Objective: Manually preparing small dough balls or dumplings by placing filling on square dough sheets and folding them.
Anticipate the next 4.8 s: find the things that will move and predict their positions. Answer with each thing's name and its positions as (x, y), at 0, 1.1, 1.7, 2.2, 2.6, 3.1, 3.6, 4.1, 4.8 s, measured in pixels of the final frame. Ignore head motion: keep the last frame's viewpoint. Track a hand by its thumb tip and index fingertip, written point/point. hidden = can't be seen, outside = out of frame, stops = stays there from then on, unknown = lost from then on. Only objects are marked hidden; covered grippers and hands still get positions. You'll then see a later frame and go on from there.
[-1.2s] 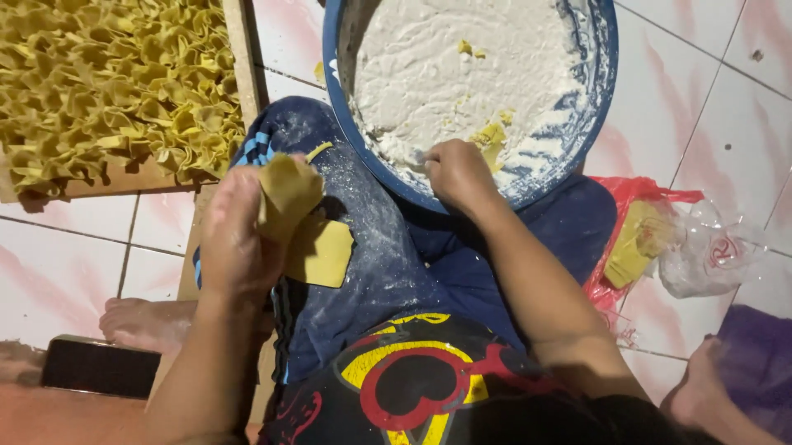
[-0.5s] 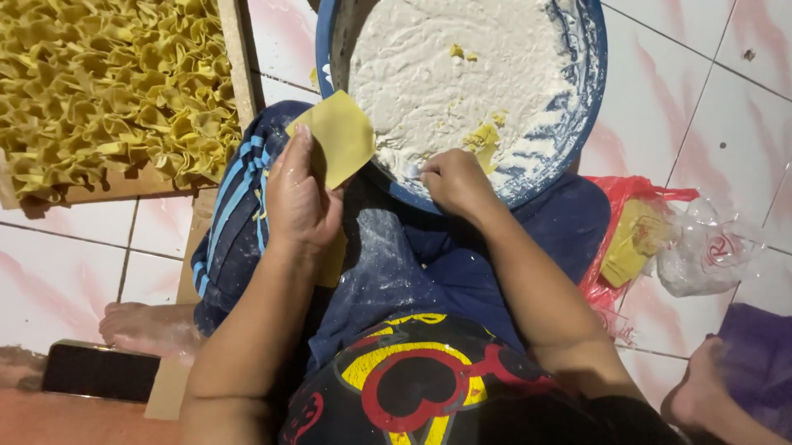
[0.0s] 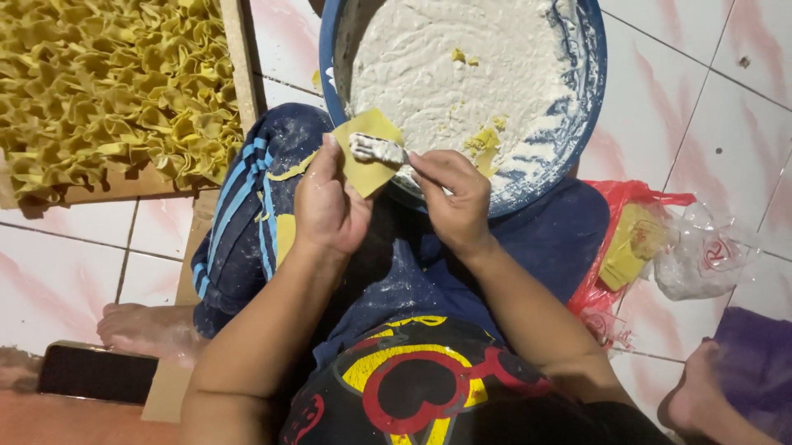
metal fork: (394, 153) (440, 151) (458, 137) (406, 151) (441, 113) (427, 130) (420, 141) (434, 162) (424, 173)
yellow square dough sheet: (368, 151) (395, 166) (407, 175) (413, 163) (218, 161) (135, 178) hidden hidden hidden
yellow square dough sheet: (286, 236) (286, 236) (286, 236) (286, 236) (286, 236) (286, 236) (286, 236) (321, 243) (281, 217)
left hand: (323, 140)/(349, 131) (372, 160)/(396, 155) (402, 171)/(401, 155) (410, 181)/(416, 158) (242, 167)/(226, 145) (148, 178)/(140, 173) (203, 135)/(193, 104) (343, 296)/(343, 271) (238, 198)/(252, 205)
right hand: (411, 174)/(409, 160) (421, 159)/(419, 160) (428, 164)/(424, 157) (421, 161)/(415, 156) (430, 149)/(421, 130) (422, 158)/(415, 151) (440, 168)/(433, 147) (454, 172)/(451, 177) (440, 181)/(431, 177)

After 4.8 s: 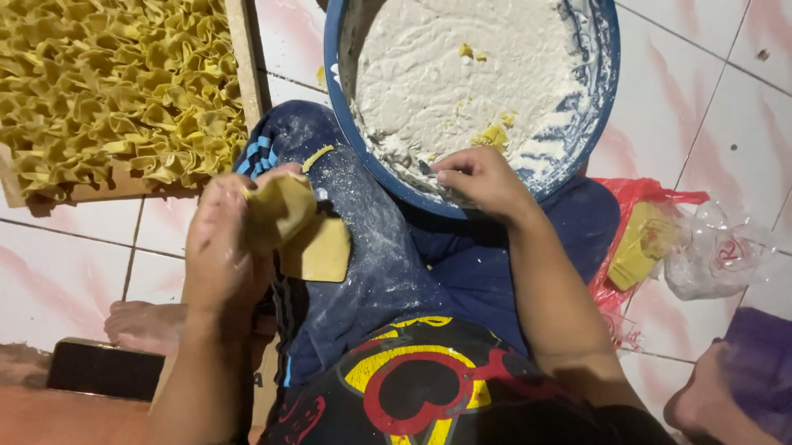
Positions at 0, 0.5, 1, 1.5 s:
metal fork: (427, 169) (392, 185) (410, 194) (441, 166)
yellow square dough sheet: (280, 213) (361, 181) (386, 170) (400, 174)
left hand: (239, 194)/(254, 200) (316, 154)/(348, 140) (341, 136)/(397, 158) (381, 162)/(406, 154)
right hand: (444, 178)/(435, 173) (410, 197)/(407, 183) (412, 179)/(411, 179) (432, 164)/(426, 170)

